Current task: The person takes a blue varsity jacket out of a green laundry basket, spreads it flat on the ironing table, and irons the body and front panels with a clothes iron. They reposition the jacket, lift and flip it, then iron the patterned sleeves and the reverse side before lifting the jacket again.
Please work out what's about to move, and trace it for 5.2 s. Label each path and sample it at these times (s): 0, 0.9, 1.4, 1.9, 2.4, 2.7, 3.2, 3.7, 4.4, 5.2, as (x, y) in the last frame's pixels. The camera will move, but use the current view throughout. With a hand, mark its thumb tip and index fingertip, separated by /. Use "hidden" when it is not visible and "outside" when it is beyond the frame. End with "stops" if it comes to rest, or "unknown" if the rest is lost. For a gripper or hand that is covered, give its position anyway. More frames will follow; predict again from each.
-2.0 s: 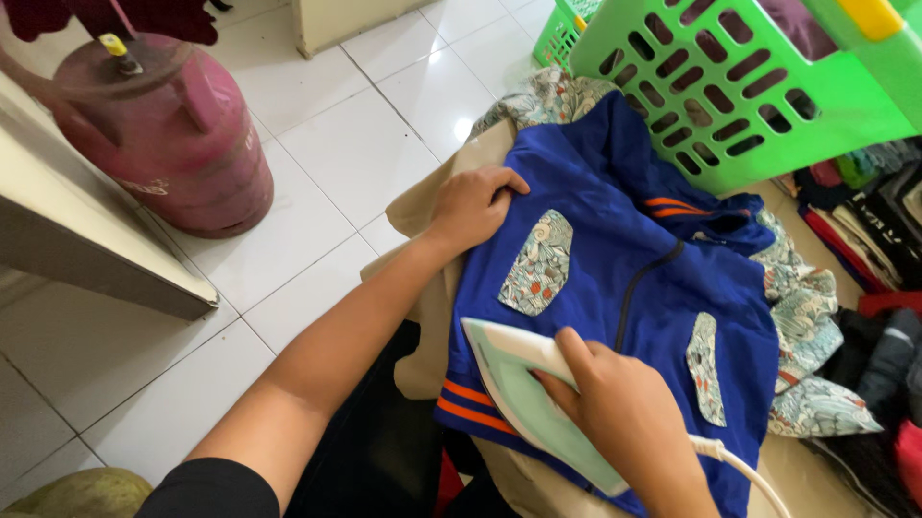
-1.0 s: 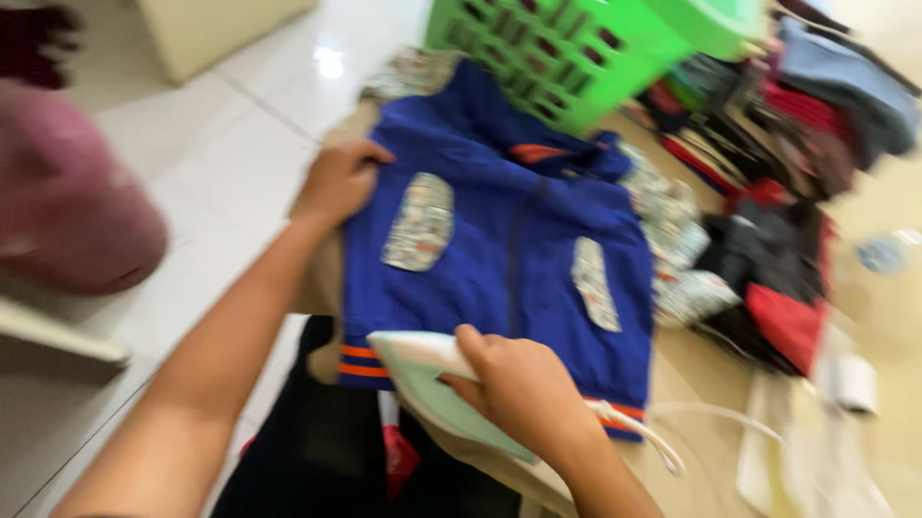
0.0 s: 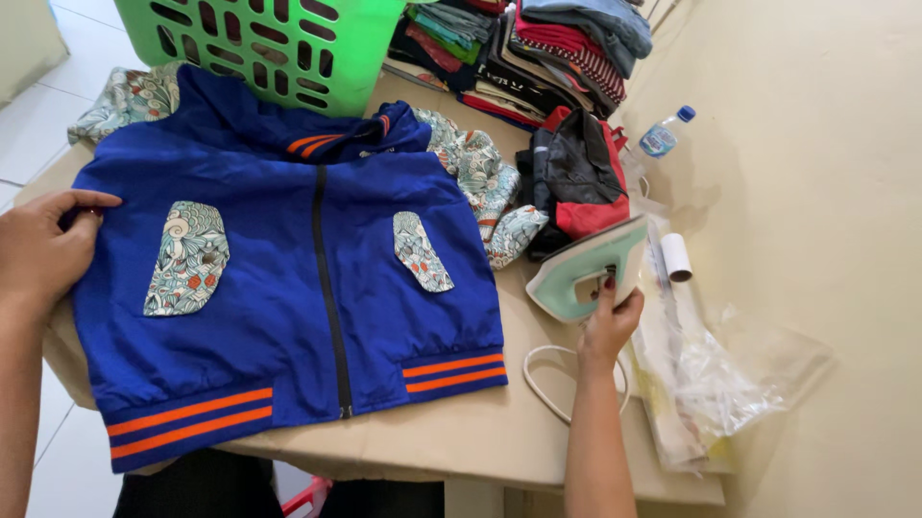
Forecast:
blue varsity jacket with patterned sleeves: (303, 266) (303, 263) (306, 268) (312, 269) (327, 324) (336, 344) (317, 336) (317, 303) (312, 301) (325, 295)
left hand: (96, 209)/(112, 203) (96, 214)/(108, 203) (136, 214)/(130, 181) (141, 211)/(140, 181) (127, 354)/(140, 326) (128, 447)/(147, 413) (174, 272)/(167, 224) (174, 171)/(159, 142) (117, 172)/(109, 168) (145, 146)/(118, 134)
right hand: (610, 282)/(620, 280) (609, 305)/(633, 299) (472, 300)/(490, 280) (479, 311)/(493, 279) (520, 397)/(521, 351) (512, 386)/(507, 347) (448, 299)/(443, 282) (400, 184)/(405, 159) (413, 186)/(414, 169) (436, 174)/(447, 163)

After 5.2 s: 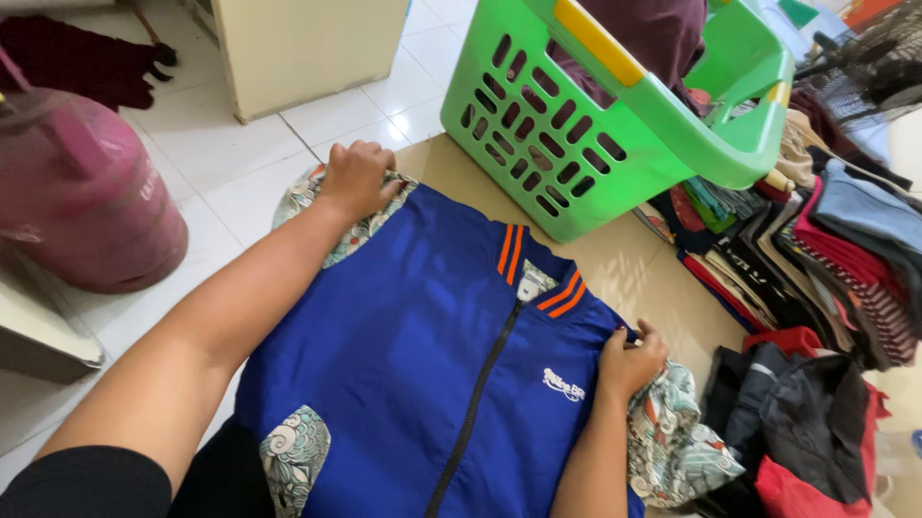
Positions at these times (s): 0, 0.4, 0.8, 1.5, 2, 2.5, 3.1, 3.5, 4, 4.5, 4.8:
blue varsity jacket with patterned sleeves: (454, 374) (450, 371) (452, 376) (448, 400) stops
mint green and white clothes iron: outside outside outside outside outside outside (579, 427) (582, 367) (589, 355) (588, 362) (587, 363)
left hand: (405, 182)/(393, 166) (464, 308)/(477, 267) (466, 315)/(480, 269) (479, 314)/(495, 263) (482, 314)/(497, 262) (482, 316)/(495, 265) (477, 305)/(488, 270) (473, 306)/(483, 274) (473, 304)/(484, 271) stops
right hand: (624, 321)/(642, 317) (612, 313)/(636, 316) (607, 304)/(634, 310) outside outside outside (603, 396)/(622, 402) (622, 347)/(631, 346) (626, 331)/(637, 326) (619, 341)/(632, 332) (614, 339)/(633, 328)

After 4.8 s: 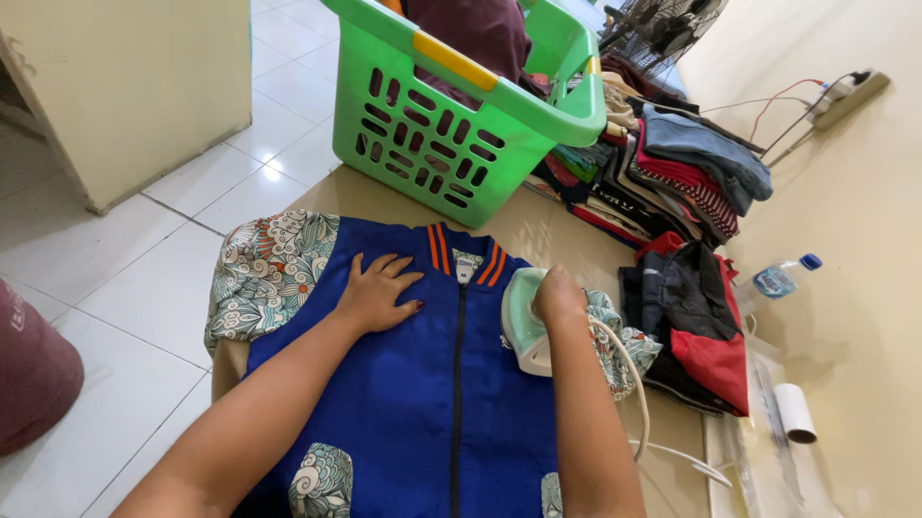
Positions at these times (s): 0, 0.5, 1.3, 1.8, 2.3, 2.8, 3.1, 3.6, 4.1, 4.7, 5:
mint green and white clothes iron: (530, 319) (540, 388) (514, 348) (511, 354) (518, 406) (513, 398) (506, 390) (556, 429) (583, 466) (569, 427) (579, 434)
left hand: (426, 305)/(426, 269) (430, 304)/(429, 268) (428, 305)/(428, 269) (436, 294)/(435, 249) (432, 294)/(432, 244) (455, 329)/(477, 284) (448, 324)/(455, 284) (444, 321)/(446, 287) (437, 323)/(440, 288) (437, 317)/(440, 288) (432, 316)/(441, 296)
right hand: (543, 292)/(554, 278) (538, 350)/(560, 343) (514, 317)/(535, 311) (514, 321)/(534, 316) (520, 371)/(540, 359) (518, 364)/(536, 355) (524, 354)/(533, 342) (571, 397)/(583, 385) (599, 439)/(616, 424) (587, 401)/(603, 391) (590, 412)/(606, 394)

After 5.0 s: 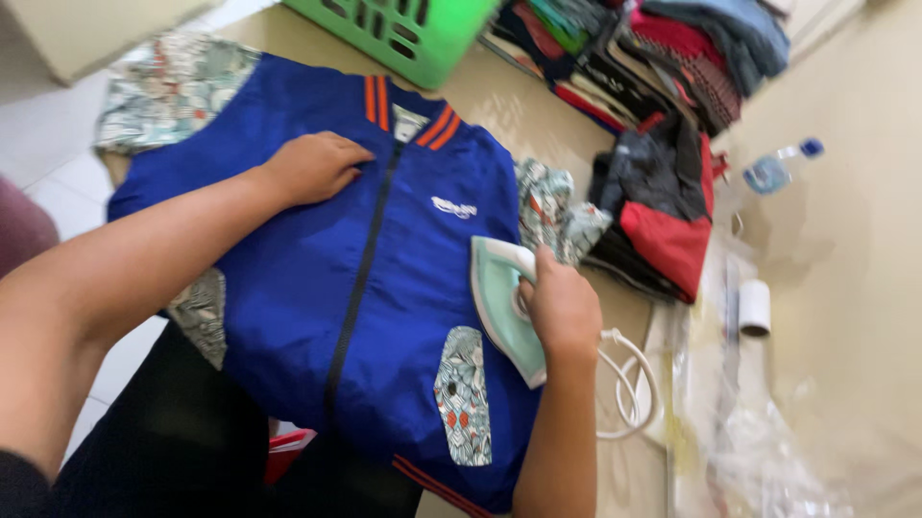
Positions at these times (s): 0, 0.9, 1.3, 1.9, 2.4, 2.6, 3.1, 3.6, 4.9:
blue varsity jacket with patterned sleeves: (353, 259) (346, 250) (342, 223) (334, 209) (330, 210) (331, 210) (323, 204) (315, 209) (315, 209)
mint green and white clothes iron: (510, 305) (372, 239) (270, 230) (272, 223) (276, 201) (278, 198) (341, 200) (344, 137) (344, 134)
left hand: (364, 175)/(376, 156) (178, 248)/(187, 238) (201, 270)/(228, 259) (230, 289)/(254, 279) (240, 291)/(263, 287) (244, 288)/(265, 285) (250, 291)/(271, 291) (142, 221)/(124, 203) (255, 120)/(251, 92)
right hand: (521, 282)/(541, 266) (383, 217)/(389, 188) (271, 202)/(277, 175) (272, 205)/(280, 180) (281, 177)/(289, 154) (283, 178)/(287, 156) (348, 178)/(358, 160) (351, 102)/(363, 92) (342, 101)/(357, 86)

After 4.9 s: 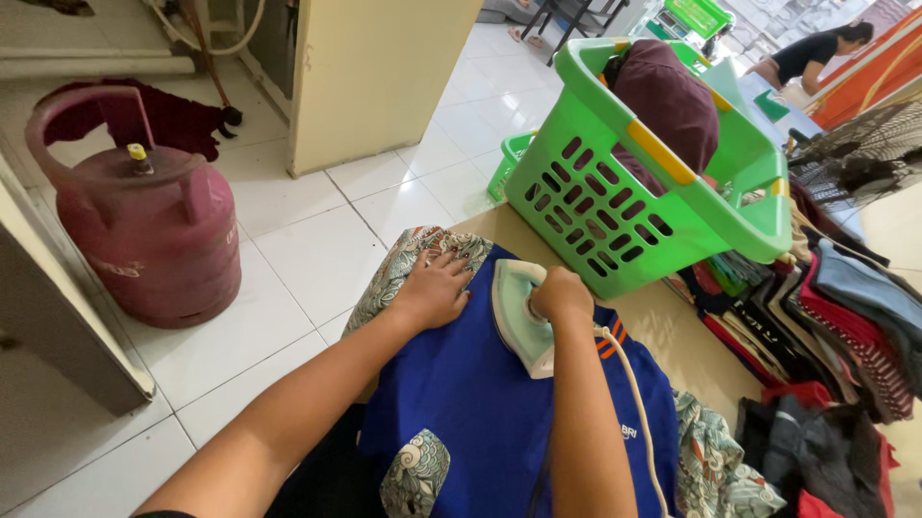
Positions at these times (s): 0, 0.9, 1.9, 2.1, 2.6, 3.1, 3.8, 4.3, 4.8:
mint green and white clothes iron: (524, 315) (509, 351) (521, 370) (528, 355) (543, 337) (529, 383) (479, 428) (462, 414) (515, 428)
left hand: (472, 293)/(473, 269) (465, 277)/(471, 249) (462, 285)/(468, 260) (461, 288)/(466, 265) (462, 287)/(467, 265) (467, 281)/(474, 257) (458, 276)/(475, 266) stops
right hand: (535, 291)/(548, 281) (529, 326)/(538, 316) (540, 345)/(551, 335) (549, 330)/(564, 322) (557, 313)/(572, 304) (540, 360)/(553, 352) (490, 411)/(503, 392) (479, 402)/(485, 380) (539, 422)/(549, 398)

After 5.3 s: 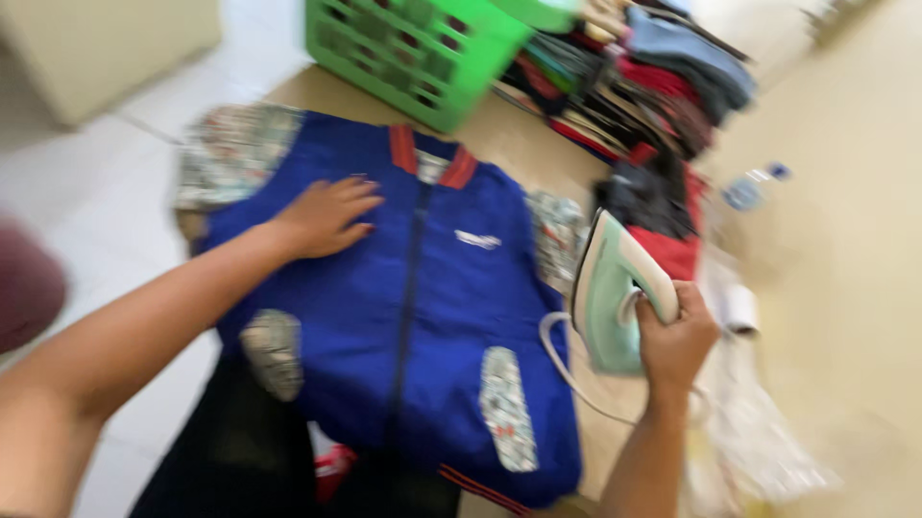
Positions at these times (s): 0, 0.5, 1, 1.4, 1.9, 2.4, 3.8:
blue varsity jacket with patterned sleeves: (396, 295) (396, 295) (396, 295) (396, 295) (396, 295) (396, 295) (322, 277)
mint green and white clothes iron: (619, 295) (659, 335) (697, 357) (667, 313) (665, 314) (673, 312) (673, 312)
left hand: (371, 231)/(384, 198) (355, 242)/(367, 213) (353, 244)/(364, 213) (355, 242)/(366, 212) (355, 240)/(365, 213) (368, 208)/(372, 183) (200, 82)/(152, 40)
right hand: (643, 296)/(656, 288) (678, 348)/(686, 349) (708, 372)/(722, 381) (671, 331)/(691, 330) (664, 330)/(699, 329) (681, 346)/(719, 347) (529, 327)/(539, 311)

